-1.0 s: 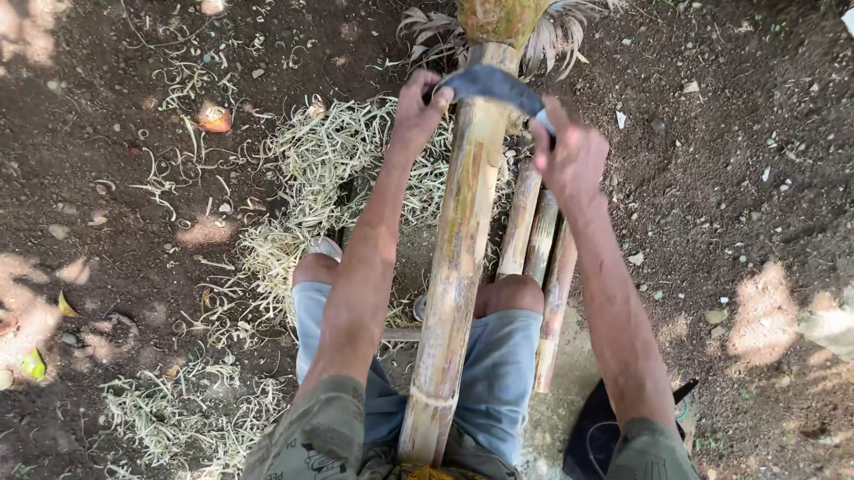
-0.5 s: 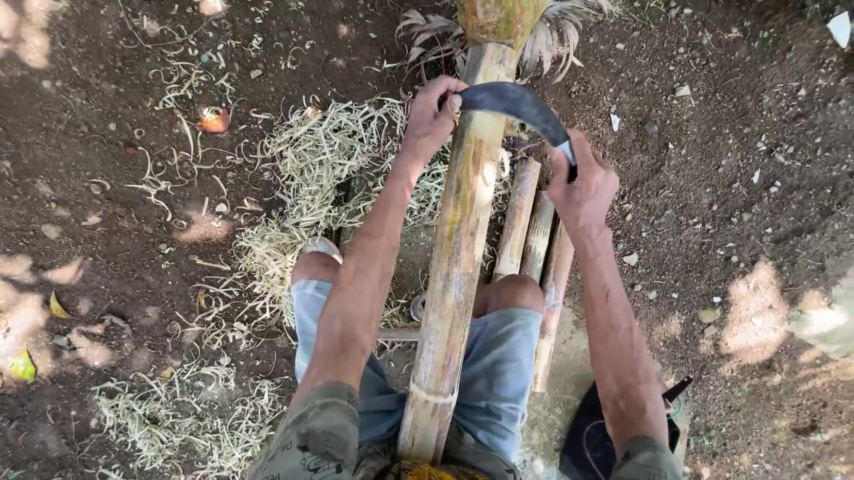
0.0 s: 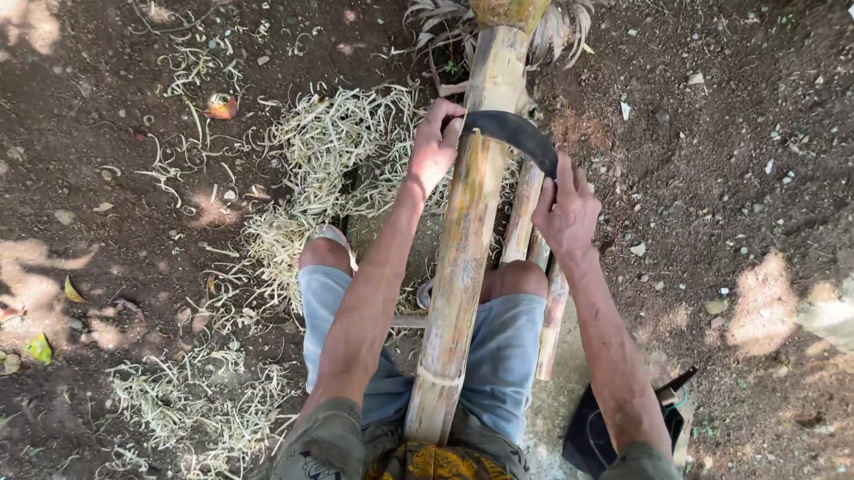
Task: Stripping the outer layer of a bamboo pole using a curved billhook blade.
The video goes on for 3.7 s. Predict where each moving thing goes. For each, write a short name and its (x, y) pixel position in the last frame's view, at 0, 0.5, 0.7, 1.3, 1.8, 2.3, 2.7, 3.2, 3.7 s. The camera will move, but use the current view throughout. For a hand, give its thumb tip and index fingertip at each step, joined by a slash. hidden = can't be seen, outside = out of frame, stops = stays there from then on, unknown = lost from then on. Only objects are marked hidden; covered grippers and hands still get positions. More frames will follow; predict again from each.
curved dark billhook blade: (514, 129) (489, 226) (496, 197) (519, 108) (518, 147) (519, 125) (511, 154) (502, 200) (517, 100)
left hand: (463, 123)/(466, 119) (426, 217)/(430, 212) (436, 189)/(435, 185) (468, 109)/(470, 110) (462, 148)/(459, 148) (466, 120)/(464, 122) (461, 149)/(460, 150) (443, 208)/(446, 207) (482, 94)/(479, 93)
right hand: (550, 180)/(561, 149) (526, 261)/(531, 235) (526, 224)/(532, 217) (546, 134)/(558, 122) (540, 168)/(554, 160) (546, 145)/(562, 139) (535, 185)/(551, 175) (523, 225)/(535, 217) (525, 111)/(547, 118)

